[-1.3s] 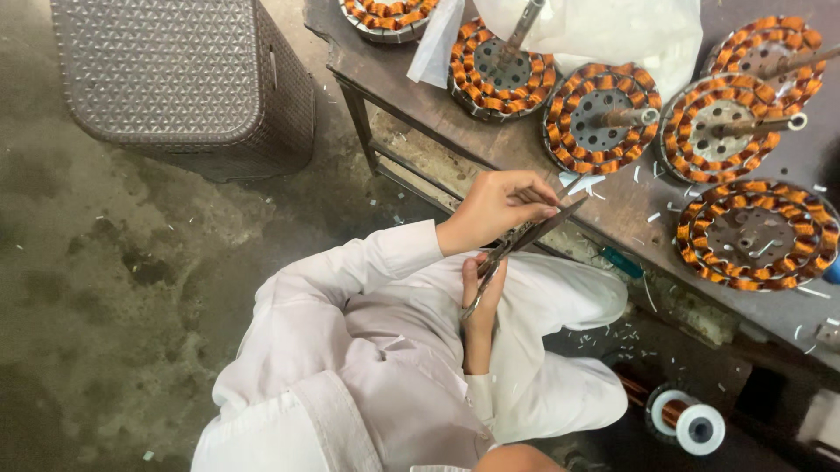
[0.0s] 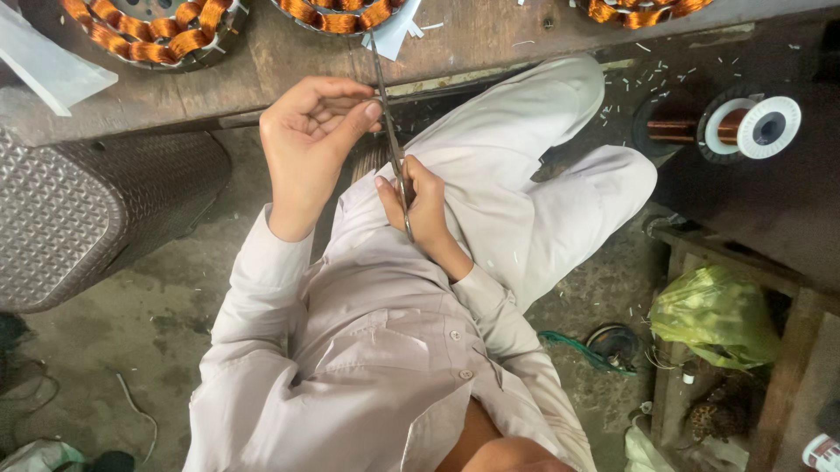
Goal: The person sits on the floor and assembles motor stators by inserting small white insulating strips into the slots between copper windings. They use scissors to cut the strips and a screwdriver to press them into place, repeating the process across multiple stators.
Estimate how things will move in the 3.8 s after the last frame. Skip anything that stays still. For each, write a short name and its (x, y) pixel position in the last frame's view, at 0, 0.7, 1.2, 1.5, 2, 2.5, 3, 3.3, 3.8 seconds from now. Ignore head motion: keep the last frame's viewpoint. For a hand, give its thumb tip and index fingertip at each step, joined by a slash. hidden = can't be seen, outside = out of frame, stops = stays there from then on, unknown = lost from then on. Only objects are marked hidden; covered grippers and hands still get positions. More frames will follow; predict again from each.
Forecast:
metal scissors: (395, 157) (438, 259) (445, 244) stops
small white insulating strip: hidden (420, 111) (599, 163) (629, 145) (647, 121) (747, 29) (794, 4) (776, 4) (760, 17)
copper-wound motor stator: (643, 7) (643, 7) (643, 7) (643, 7) outside outside outside outside outside
left hand: (371, 107)/(364, 88) (407, 114)/(409, 98) (577, 164)/(597, 155) (644, 32)/outside outside outside (714, 12)/outside (704, 22)/outside (698, 40)/outside
right hand: (377, 178)/(404, 191) (487, 306)/(486, 270) (580, 159)/(596, 153) (624, 155)/(648, 148) (641, 135)/(657, 132) (735, 55)/(772, 52) (778, 27)/(818, 18) (763, 28)/(800, 17) (751, 41)/(785, 30)

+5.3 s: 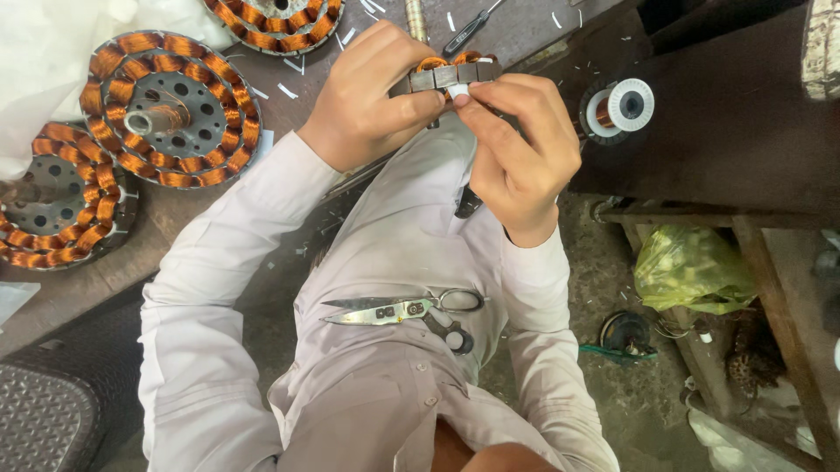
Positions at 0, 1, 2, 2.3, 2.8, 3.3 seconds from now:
copper-wound motor stator: (440, 80) (443, 108) (443, 100) (436, 74) (421, 37) (379, 65)
left hand: (444, 104)/(439, 95) (449, 128)/(448, 79) (453, 119)/(456, 81) (452, 91)/(446, 52) outside (367, 98)/(337, 53)
right hand: (475, 112)/(466, 100) (458, 118)/(476, 71) (465, 122)/(469, 60) (463, 95)/(468, 36) (479, 154)/(520, 98) (462, 350)/(454, 319)

